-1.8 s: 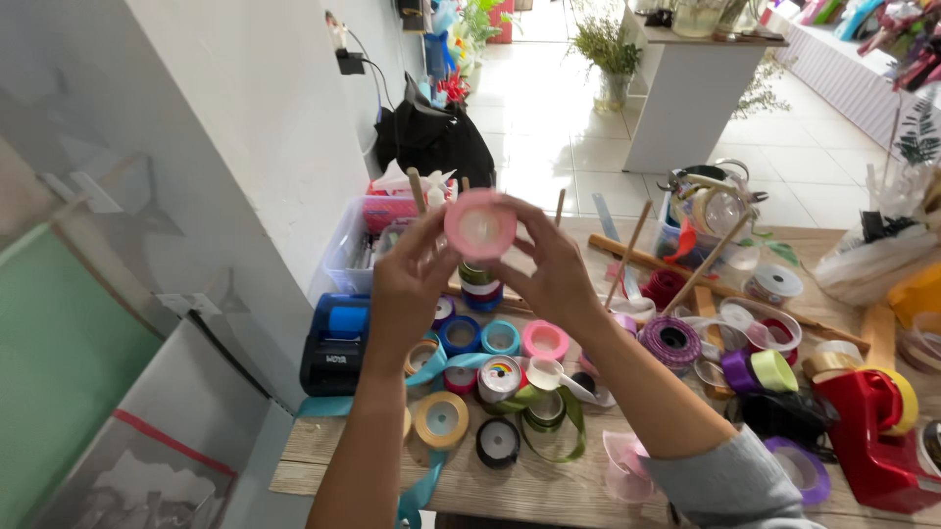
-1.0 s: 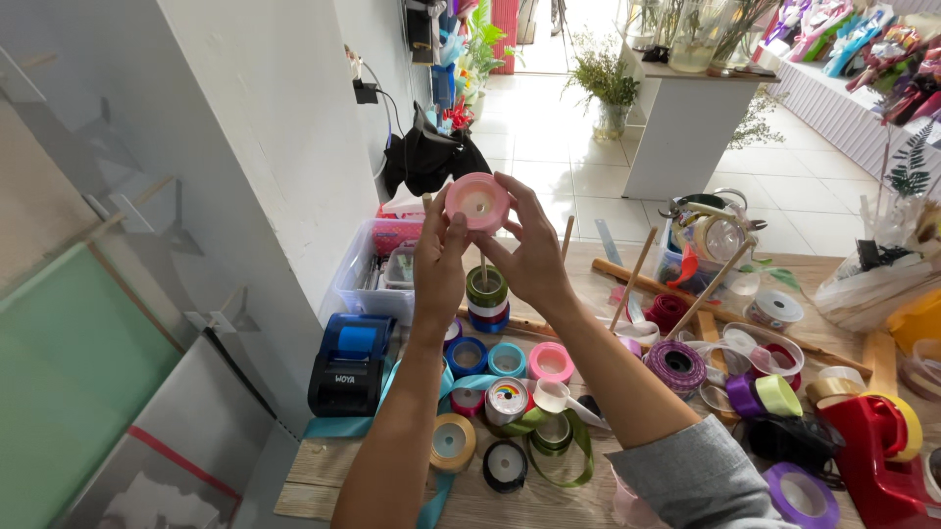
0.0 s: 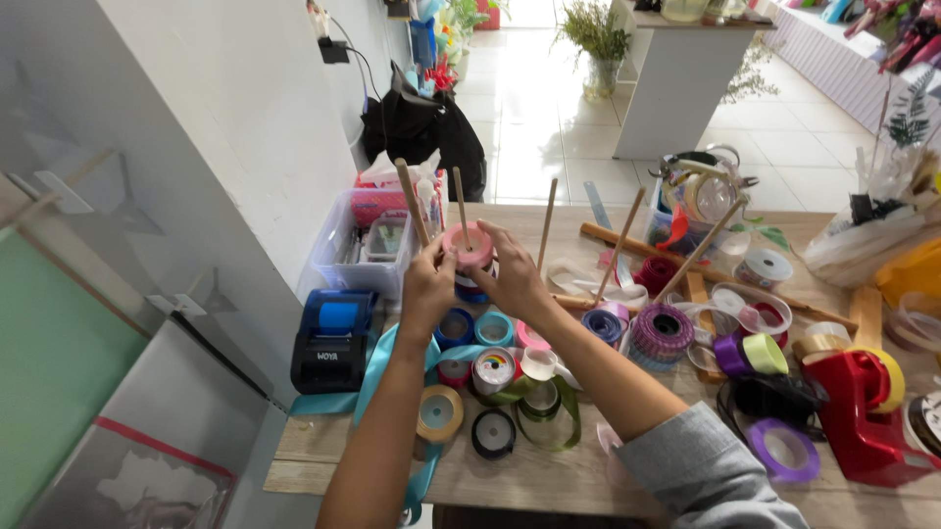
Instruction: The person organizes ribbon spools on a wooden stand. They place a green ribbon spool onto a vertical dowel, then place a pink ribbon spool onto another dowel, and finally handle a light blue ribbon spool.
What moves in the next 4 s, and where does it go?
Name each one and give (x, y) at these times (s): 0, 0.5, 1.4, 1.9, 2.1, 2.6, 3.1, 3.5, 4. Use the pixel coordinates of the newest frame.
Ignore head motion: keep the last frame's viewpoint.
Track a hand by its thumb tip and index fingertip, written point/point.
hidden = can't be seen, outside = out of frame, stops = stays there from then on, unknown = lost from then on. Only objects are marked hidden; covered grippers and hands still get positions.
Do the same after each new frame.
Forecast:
bright pink ribbon spool: (531, 335) (531, 335) (560, 319) (582, 323) (576, 325) (570, 330) (586, 321) (585, 322) (580, 327)
left hand: (458, 244)/(452, 230) (529, 356)/(533, 334) (562, 344)/(563, 327) (580, 332)/(574, 301) (574, 339)/(566, 309) (573, 342)/(566, 316) (576, 331)/(573, 300) (577, 331)/(574, 301) (584, 335)/(581, 304)
right hand: (467, 269)/(479, 221) (570, 335)/(562, 327) (571, 339)/(564, 316) (590, 334)/(591, 307) (583, 338)/(587, 313) (575, 345)/(581, 318) (600, 328)/(595, 307) (598, 327)/(593, 310) (589, 340)/(586, 328)

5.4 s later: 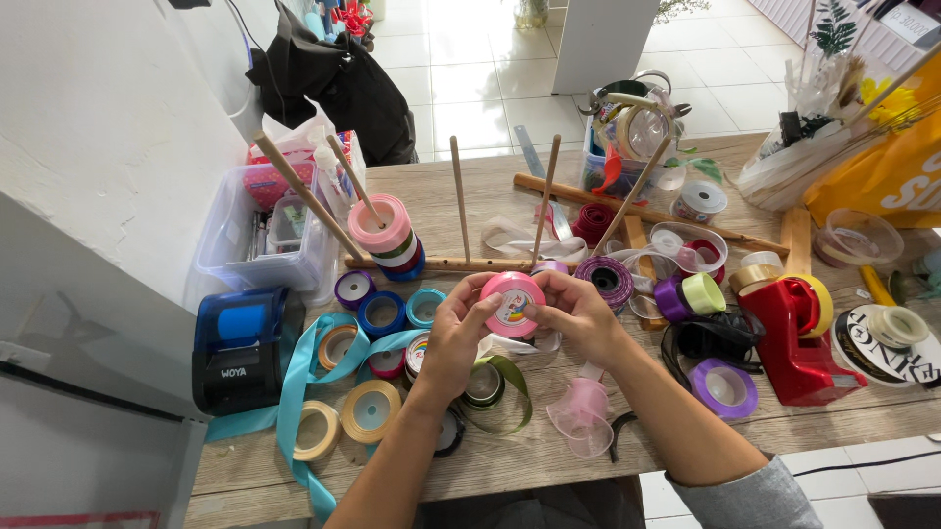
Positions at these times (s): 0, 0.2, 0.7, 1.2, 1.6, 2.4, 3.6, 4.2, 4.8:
bright pink ribbon spool: (512, 304) (511, 304) (512, 304) (510, 307) (501, 294) (309, 129) (371, 212) stops
slate blue ribbon roll: hidden hidden hidden hidden hidden hidden hidden (545, 301) (480, 301)
left hand: (497, 294)/(501, 275) (497, 295)/(501, 277) (500, 296)/(502, 277) (496, 295)/(500, 279) (488, 301)/(489, 284) (280, 145)/(264, 92) (482, 332)/(480, 318) (553, 330)/(543, 283) (478, 311)/(467, 294)
right hand: (522, 312)/(521, 302) (523, 313)/(521, 302) (522, 312)/(519, 302) (521, 315)/(519, 305) (515, 315)/(513, 291) (309, 174)/(314, 73) (517, 320)/(504, 310) (568, 274)/(569, 266) (558, 285)/(560, 276)

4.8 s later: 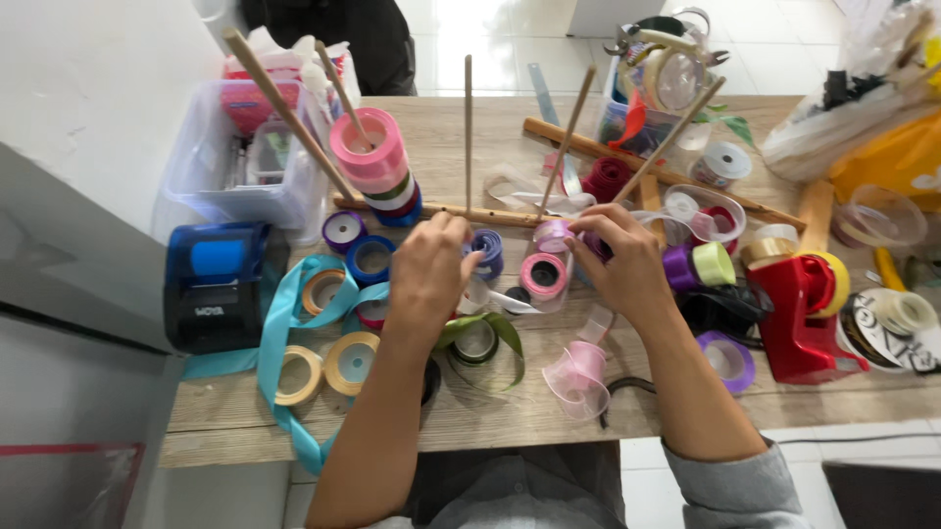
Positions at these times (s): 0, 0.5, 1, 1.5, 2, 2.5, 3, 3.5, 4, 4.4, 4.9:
light blue ribbon spool: (431, 246) (440, 241) (522, 256) (566, 251) (494, 193) (409, 166) (534, 233) (523, 247) (521, 298) (554, 257) (538, 248)
left hand: (478, 262)/(467, 243) (450, 254)/(435, 248) (507, 242)/(514, 248) (552, 269)/(542, 228) (479, 208)/(468, 190) (394, 180)/(385, 170) (531, 234)/(508, 216) (502, 226)/(507, 232) (508, 258)/(503, 297) (535, 270)/(556, 240) (536, 251)/(523, 217)
right hand: (567, 241)/(570, 230) (543, 253)/(543, 244) (545, 266)/(536, 226) (559, 263)/(560, 222) (531, 310)/(528, 311) (685, 187)/(713, 218) (508, 280)/(553, 188) (543, 270)/(533, 225) (539, 315)/(521, 271) (548, 268)/(543, 235) (570, 255)/(575, 215)

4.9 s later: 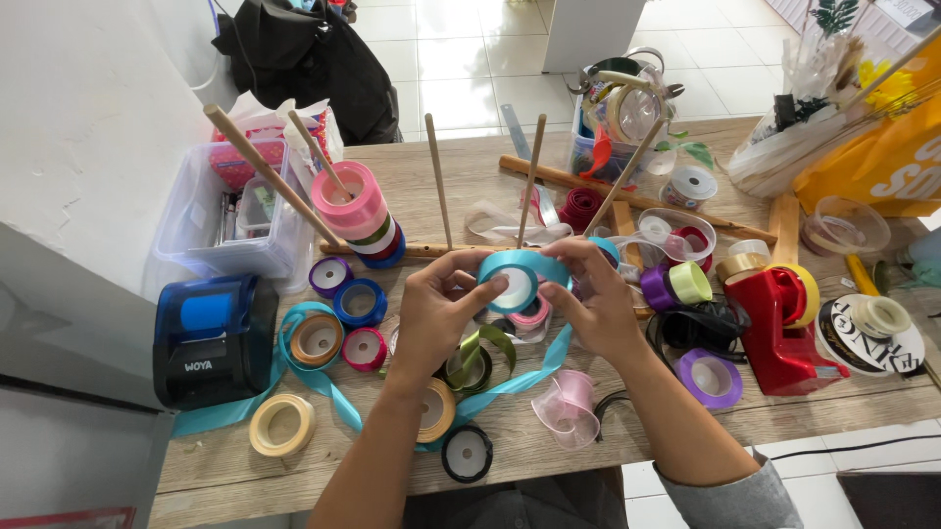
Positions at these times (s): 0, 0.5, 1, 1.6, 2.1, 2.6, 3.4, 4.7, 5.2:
light blue ribbon spool: (509, 282) (493, 284) (494, 298) (489, 300) (327, 252) (422, 268) (495, 308) (514, 305) (527, 292)
left hand: (509, 285)/(496, 253) (496, 287)/(495, 267) (487, 298)/(488, 291) (489, 307)/(491, 279) (315, 237)/(319, 237) (431, 266)/(412, 260) (501, 309)/(504, 283) (514, 316)/(516, 286) (519, 313)/(508, 276)
right hand: (543, 286)/(545, 248) (524, 292)/(512, 262) (559, 254)/(567, 258) (543, 290)/(520, 269) (677, 220)/(653, 239) (559, 292)/(543, 255) (524, 315)/(517, 288) (536, 303)/(535, 299) (552, 281)/(547, 284)

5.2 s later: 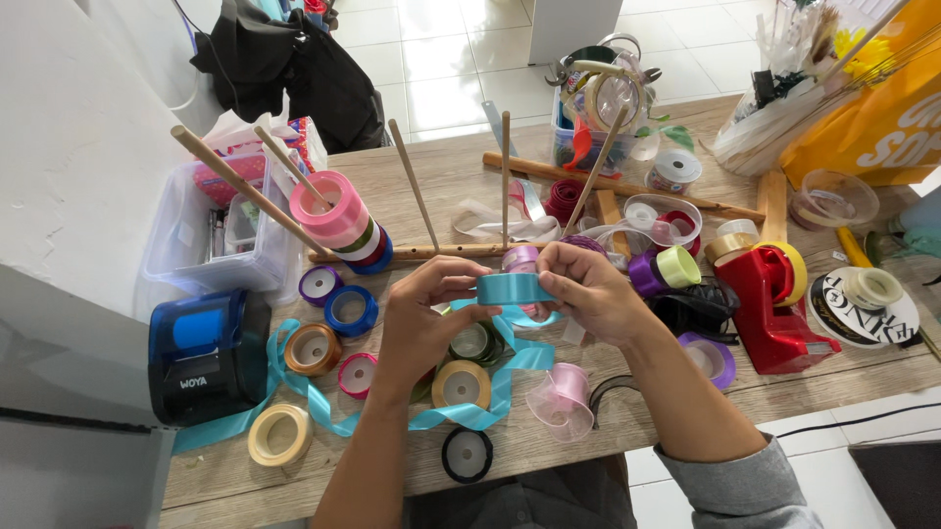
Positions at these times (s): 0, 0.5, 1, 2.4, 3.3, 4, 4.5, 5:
light blue ribbon spool: (509, 289) (503, 284) (498, 296) (510, 309) (522, 315) (509, 317) (507, 294) (512, 284)
left hand: (501, 311)/(488, 275) (513, 310)/(487, 275) (510, 317)/(500, 268) (515, 336)/(522, 294) (524, 332)/(528, 303) (525, 335)/(525, 301) (500, 306)/(494, 276) (493, 298)/(490, 267)
right hand: (533, 276)/(530, 279) (538, 278)/(509, 294) (518, 280)/(502, 293) (505, 307)/(499, 294) (511, 314)/(503, 300) (508, 318)/(498, 303) (538, 286)/(534, 284) (539, 280)/(539, 299)

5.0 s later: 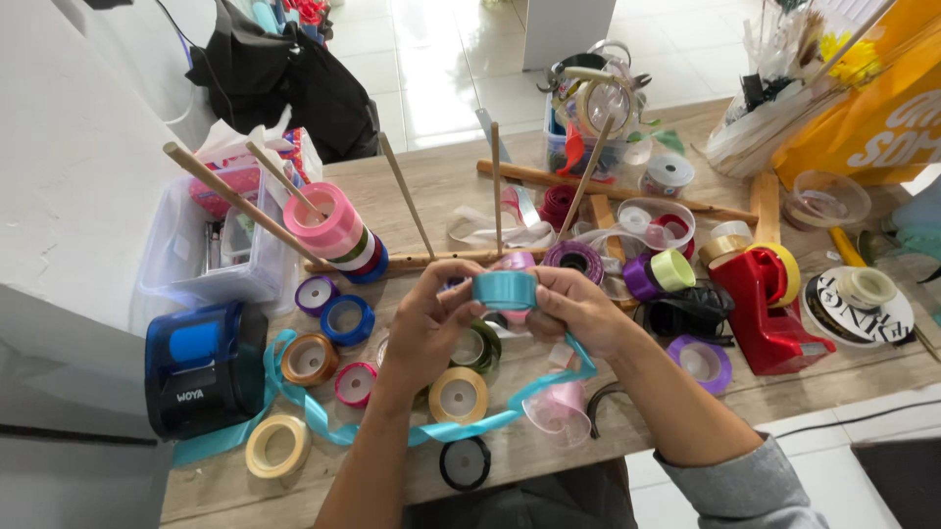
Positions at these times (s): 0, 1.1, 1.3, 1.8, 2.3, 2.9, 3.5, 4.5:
light blue ribbon spool: (504, 291) (500, 310) (499, 310) (508, 315) (510, 310) (467, 302) (485, 305) (484, 306)
left hand: (486, 305)/(481, 274) (501, 333)/(500, 300) (491, 325)/(494, 294) (502, 332)/(505, 302) (503, 332)/(495, 294) (466, 303)/(464, 251) (478, 302)/(462, 292) (478, 298)/(483, 285)
right hand: (531, 286)/(531, 305) (502, 310)/(529, 320) (507, 312)/(540, 322) (513, 311)/(543, 325) (514, 290)/(531, 321) (518, 284)/(536, 317) (502, 294)/(525, 320) (512, 295)/(517, 313)

